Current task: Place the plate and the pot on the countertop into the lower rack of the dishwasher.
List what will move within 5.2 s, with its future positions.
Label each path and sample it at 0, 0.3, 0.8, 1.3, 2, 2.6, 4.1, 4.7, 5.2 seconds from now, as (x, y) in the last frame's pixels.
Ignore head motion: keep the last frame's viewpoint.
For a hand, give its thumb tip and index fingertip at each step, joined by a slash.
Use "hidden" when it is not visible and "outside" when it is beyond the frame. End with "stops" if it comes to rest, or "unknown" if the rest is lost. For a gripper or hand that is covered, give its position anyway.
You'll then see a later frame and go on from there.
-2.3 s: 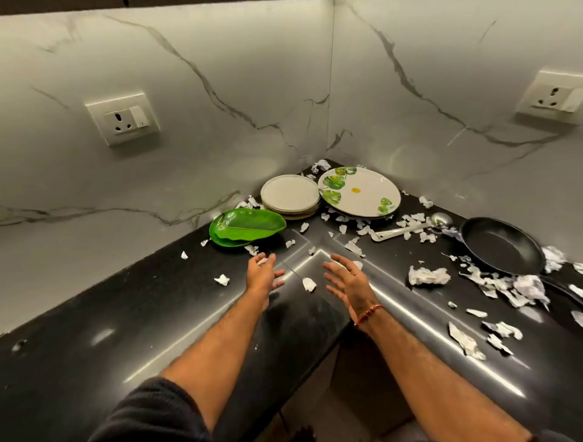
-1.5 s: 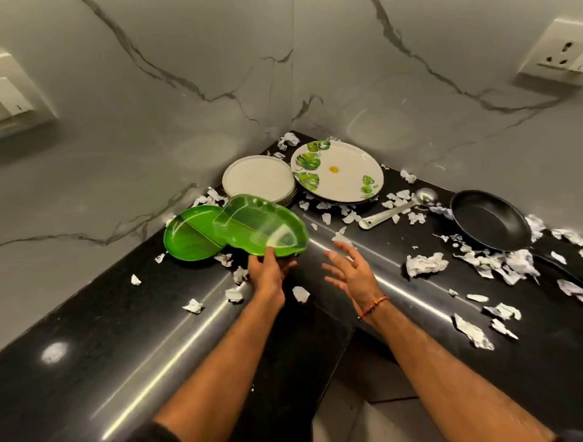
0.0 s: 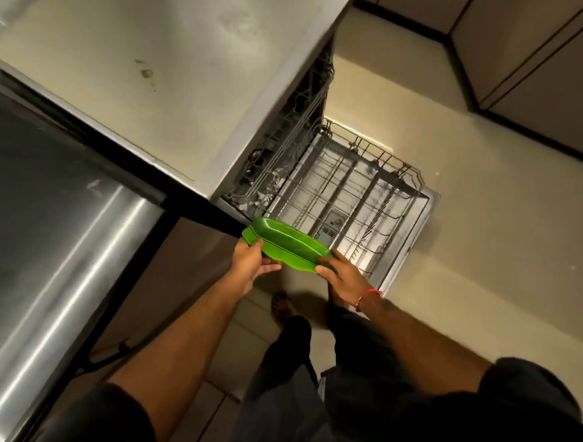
green leaf-shaped plate: (287, 244) (289, 237) (281, 229) (283, 220) stops
left hand: (260, 241)/(263, 240) (268, 233)/(266, 235) (265, 222)/(262, 224) (275, 208)/(270, 213) (262, 231)/(266, 230) (108, 364)/(128, 343) outside outside outside
right hand: (316, 272)/(316, 265) (311, 264)/(311, 257) (298, 247)/(297, 246) (303, 232)/(302, 236) (302, 242)/(290, 234) (176, 337)/(157, 335) outside outside outside

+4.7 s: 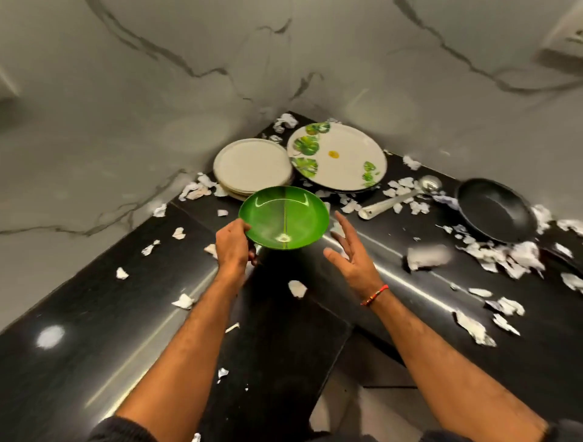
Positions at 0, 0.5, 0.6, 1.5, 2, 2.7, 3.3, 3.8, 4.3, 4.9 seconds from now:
round green plate: (283, 218) (526, 347) outside outside outside outside outside outside stops
left hand: (246, 228)/(249, 234) (471, 326)/(478, 341) (534, 378)/(544, 395) outside outside outside outside outside outside (483, 377)/(476, 351)
right hand: (326, 252)/(335, 216) (580, 398)/outside outside outside outside outside outside outside outside (512, 417)/(500, 401)

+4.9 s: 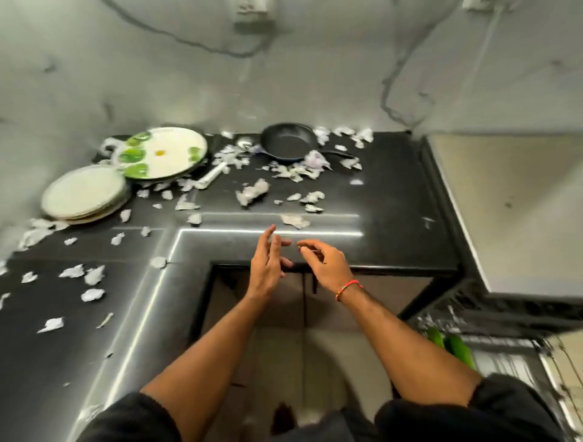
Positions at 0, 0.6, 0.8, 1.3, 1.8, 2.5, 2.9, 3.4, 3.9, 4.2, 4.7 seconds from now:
plain white plate: (83, 190) (83, 190) (83, 190) (83, 190) (83, 189) (93, 220) (232, 227) (363, 286) (494, 375) (541, 403) (523, 379)
tan speckled plate: hidden hidden hidden hidden hidden (92, 197) (103, 224) stops
left hand: (272, 237)/(271, 226) (145, 220)/(141, 219) (125, 216)/(118, 217) (76, 215)/(70, 221) (68, 215)/(60, 218) (49, 242)/(41, 239) (180, 217)/(185, 211) (332, 246)/(340, 244) (462, 320)/(472, 318) (503, 350)/(513, 351) (500, 337)/(495, 337)
right hand: (299, 251)/(293, 247) (199, 212)/(190, 201) (176, 209)/(168, 196) (125, 195)/(121, 178) (135, 200)/(129, 189) (174, 210)/(167, 198) (259, 216)/(266, 201) (402, 304)/(413, 287) (534, 417)/(549, 405) outside (548, 401)/(556, 414)

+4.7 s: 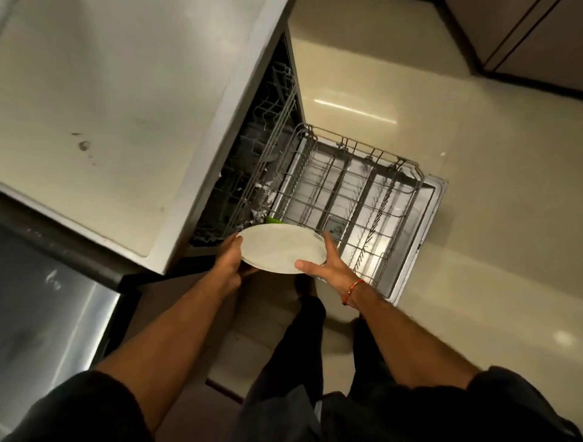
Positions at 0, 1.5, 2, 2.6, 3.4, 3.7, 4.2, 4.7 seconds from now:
plain white plate: (281, 248) (289, 219) (286, 222) stops
left hand: (242, 238)/(246, 234) (258, 204)/(258, 210) (247, 243)/(248, 237) outside outside outside outside outside
right hand: (292, 264)/(318, 231) (302, 235)/(316, 227) (291, 267)/(293, 258) outside outside outside outside outside

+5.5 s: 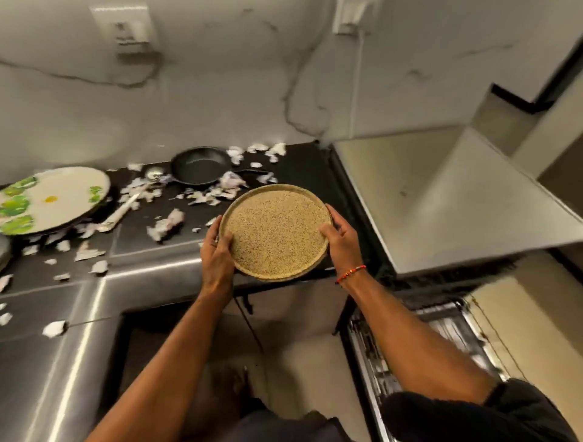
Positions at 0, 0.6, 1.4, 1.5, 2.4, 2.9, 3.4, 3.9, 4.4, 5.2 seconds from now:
tan speckled plate: (276, 231) (453, 292) (448, 342) (440, 341) (413, 332) (416, 335) (416, 336) (416, 336) hidden hidden
left hand: (236, 234)/(231, 218) (426, 263)/(424, 248) (431, 308)/(426, 305) (424, 311)/(420, 307) (409, 308)/(402, 304) (411, 308)/(401, 306) (422, 317)/(415, 309) (328, 279)/(325, 267) (159, 269)/(157, 257) (10, 276)/(2, 275)
right hand: (329, 233)/(330, 212) (512, 320)/(521, 309) (472, 350)/(478, 361) (464, 350)/(466, 360) (425, 346)/(423, 355) (425, 357)/(431, 368) (441, 355)/(441, 352) (360, 291)/(353, 286) (198, 262)/(196, 251) (74, 237)/(64, 230)

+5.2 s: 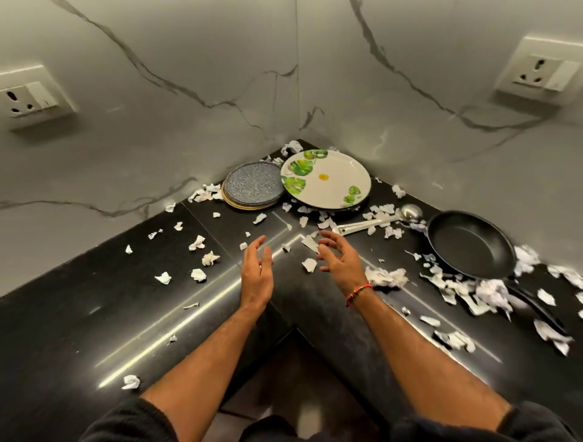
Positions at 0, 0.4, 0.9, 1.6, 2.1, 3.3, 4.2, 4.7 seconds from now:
gray speckled plate: (255, 182) (255, 182) (253, 181) (240, 222) (265, 256) outside outside outside
left hand: (267, 244)/(265, 235) (246, 217)/(237, 213) (248, 198)/(225, 199) (204, 227)/(196, 221) (226, 258)/(223, 251) (409, 386)/(422, 381) outside outside
right hand: (319, 247)/(318, 235) (290, 228)/(292, 212) (283, 220)/(287, 205) (301, 231)/(307, 218) (296, 273)/(309, 260) outside outside outside

